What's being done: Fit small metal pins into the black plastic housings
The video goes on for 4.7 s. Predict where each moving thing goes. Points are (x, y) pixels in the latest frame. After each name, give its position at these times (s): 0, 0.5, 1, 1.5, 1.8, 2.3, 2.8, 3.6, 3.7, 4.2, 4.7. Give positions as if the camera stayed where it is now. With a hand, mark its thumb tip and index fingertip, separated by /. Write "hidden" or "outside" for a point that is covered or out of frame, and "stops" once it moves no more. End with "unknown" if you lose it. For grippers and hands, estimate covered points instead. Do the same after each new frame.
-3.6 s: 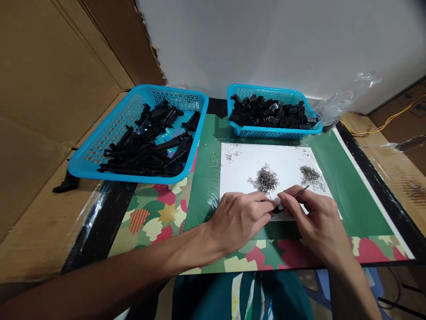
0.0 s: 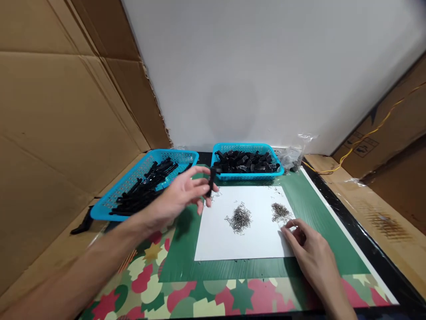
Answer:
black plastic housing: (212, 180) (240, 227) (239, 233) (233, 244) (230, 235) (229, 238) (230, 241) (238, 240) stops
left hand: (214, 186)/(210, 175) (247, 233)/(252, 214) (247, 234)/(253, 221) (249, 240)/(252, 242) (245, 233)/(244, 237) (244, 239)/(245, 244) (239, 227)/(249, 233) (247, 239)/(249, 225) stops
right hand: (283, 228)/(286, 233) (282, 228)/(283, 231) (280, 230)/(284, 238) (248, 234)/(251, 242) (248, 239)/(246, 235) (247, 244)/(242, 242) (252, 244)/(251, 244) (247, 261)/(240, 263) (248, 261)/(240, 263) (243, 259)/(238, 266) (243, 264)/(240, 270)

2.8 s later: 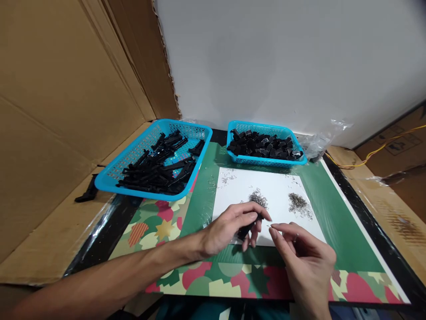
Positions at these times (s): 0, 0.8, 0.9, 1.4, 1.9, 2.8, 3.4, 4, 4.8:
black plastic housing: (249, 227) (255, 225) (254, 226) (255, 224) (255, 224) (256, 218) (252, 218) (263, 231) (265, 233)
thin metal pick tool: hidden hidden hidden hidden (261, 249) (263, 252) (274, 243) (276, 240) (280, 235)
left hand: (263, 214)/(269, 220) (267, 226)/(267, 212) (266, 227)/(267, 212) (264, 227)/(267, 213) (264, 227)/(267, 214) (262, 226)/(265, 206) (260, 225)/(256, 219) (263, 239)/(258, 234) (266, 245)/(256, 241)
right hand: (272, 232)/(271, 232) (263, 247)/(255, 248) (263, 247)/(255, 247) (259, 244)/(252, 250) (257, 248)/(254, 253) (260, 240)/(255, 243) (273, 236)/(264, 237) (294, 226)/(283, 231) (275, 233)/(275, 241)

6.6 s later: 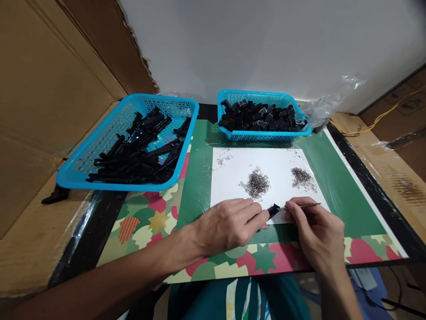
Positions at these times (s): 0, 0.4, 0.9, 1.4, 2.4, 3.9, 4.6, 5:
black plastic housing: (272, 212) (272, 211) (272, 212) (264, 203) (265, 188) (269, 198) (253, 174) (253, 175)
thin metal pick tool: (305, 205) (305, 206) (303, 205) (347, 191) (305, 190) (285, 222) (275, 200) (264, 198)
left hand: (269, 224)/(263, 220) (269, 224)/(265, 220) (271, 225)/(266, 219) (262, 211)/(266, 203) (260, 203)/(268, 203) (267, 210)/(268, 217) (252, 187)/(257, 191) (254, 190)/(262, 194)
right hand: (290, 203)/(287, 216) (288, 203)/(286, 210) (287, 203)/(283, 207) (332, 189)/(326, 210) (298, 189)/(297, 193) (274, 212)/(272, 215) (272, 200)/(269, 200) (264, 199)/(260, 203)

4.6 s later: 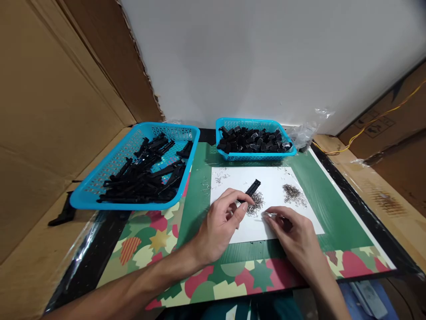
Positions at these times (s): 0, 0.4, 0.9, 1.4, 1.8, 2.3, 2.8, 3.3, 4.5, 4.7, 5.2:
black plastic housing: (250, 191) (250, 192) (257, 199) (258, 201) (258, 202) (262, 206) (265, 209) (265, 222) (266, 213) (265, 209) (264, 204)
thin metal pick tool: (272, 215) (261, 214) (273, 219) (275, 222) (277, 225) (285, 246) (276, 250) (290, 248) (277, 244) (276, 236) (274, 223)
left hand: (250, 203)/(254, 207) (251, 206)/(258, 209) (262, 222)/(262, 217) (261, 219)/(261, 220) (260, 217)/(262, 220) (262, 222)/(263, 198) (262, 223)/(269, 203) (263, 219)/(274, 217) (264, 228)/(269, 210) (259, 226)/(265, 206) (260, 216)/(261, 203)
right hand: (269, 215)/(266, 216) (262, 215)/(258, 219) (267, 218)/(267, 226) (266, 220)/(263, 224) (266, 222)/(264, 224) (271, 225)/(266, 225) (270, 226)/(263, 231) (270, 228)/(265, 225) (271, 226)/(266, 228) (275, 222)/(272, 223) (265, 221)/(261, 225)

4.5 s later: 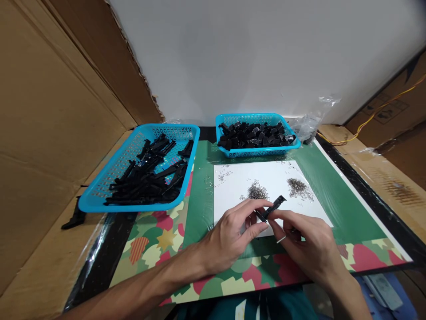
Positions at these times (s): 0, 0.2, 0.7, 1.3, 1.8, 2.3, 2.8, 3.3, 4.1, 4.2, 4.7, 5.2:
black plastic housing: (270, 209) (268, 205) (267, 200) (244, 177) (244, 179) (263, 201) (262, 205) (257, 209) (259, 197) stops
thin metal pick tool: (282, 239) (281, 232) (279, 218) (249, 218) (255, 223) (280, 213) (276, 221) (271, 223) (277, 230) (278, 231) (282, 236) (286, 244)
left hand: (268, 224)/(273, 205) (264, 222)/(269, 201) (263, 212)/(265, 199) (242, 186)/(245, 180) (246, 188)/(247, 191) (268, 222)/(263, 217) (265, 212)/(260, 215) (264, 210)/(263, 218) (264, 217)/(265, 222) (263, 217)/(265, 221) (264, 218)/(265, 221) (259, 210)/(248, 178)
right hand: (276, 221)/(271, 224) (280, 217)/(277, 219) (269, 217)/(266, 221) (243, 221)/(241, 223) (253, 221)/(252, 231) (270, 217)/(266, 222) (263, 216)/(262, 216) (271, 217)/(264, 215) (267, 225)/(265, 227) (269, 223)/(267, 224) (271, 224)/(267, 225) (274, 223)/(271, 228)

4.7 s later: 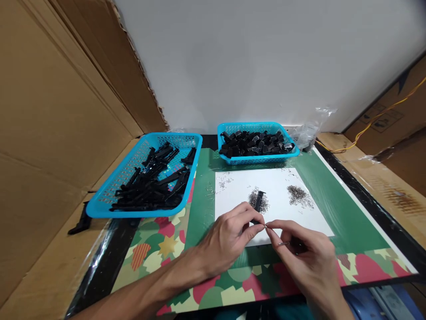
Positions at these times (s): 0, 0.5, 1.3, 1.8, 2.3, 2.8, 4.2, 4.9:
black plastic housing: (258, 204) (257, 204) (265, 209) (265, 210) (268, 217) (267, 217) (266, 220) (275, 223)
thin metal pick tool: (283, 244) (287, 252) (282, 251) (282, 242) (284, 245) (287, 246) (280, 238) hidden
left hand: (265, 225)/(266, 228) (259, 217)/(249, 185) (259, 215)/(263, 203) (258, 214)/(268, 205) (260, 212)/(271, 215) (261, 213)/(275, 225) (261, 215)/(276, 222) (274, 241)/(269, 216)
right hand: (272, 231)/(268, 233) (274, 230)/(271, 235) (267, 227)/(265, 233) (262, 229)/(259, 230) (273, 227)/(261, 230) (266, 228)/(262, 230) (264, 230)/(262, 231) (288, 229)/(273, 227)

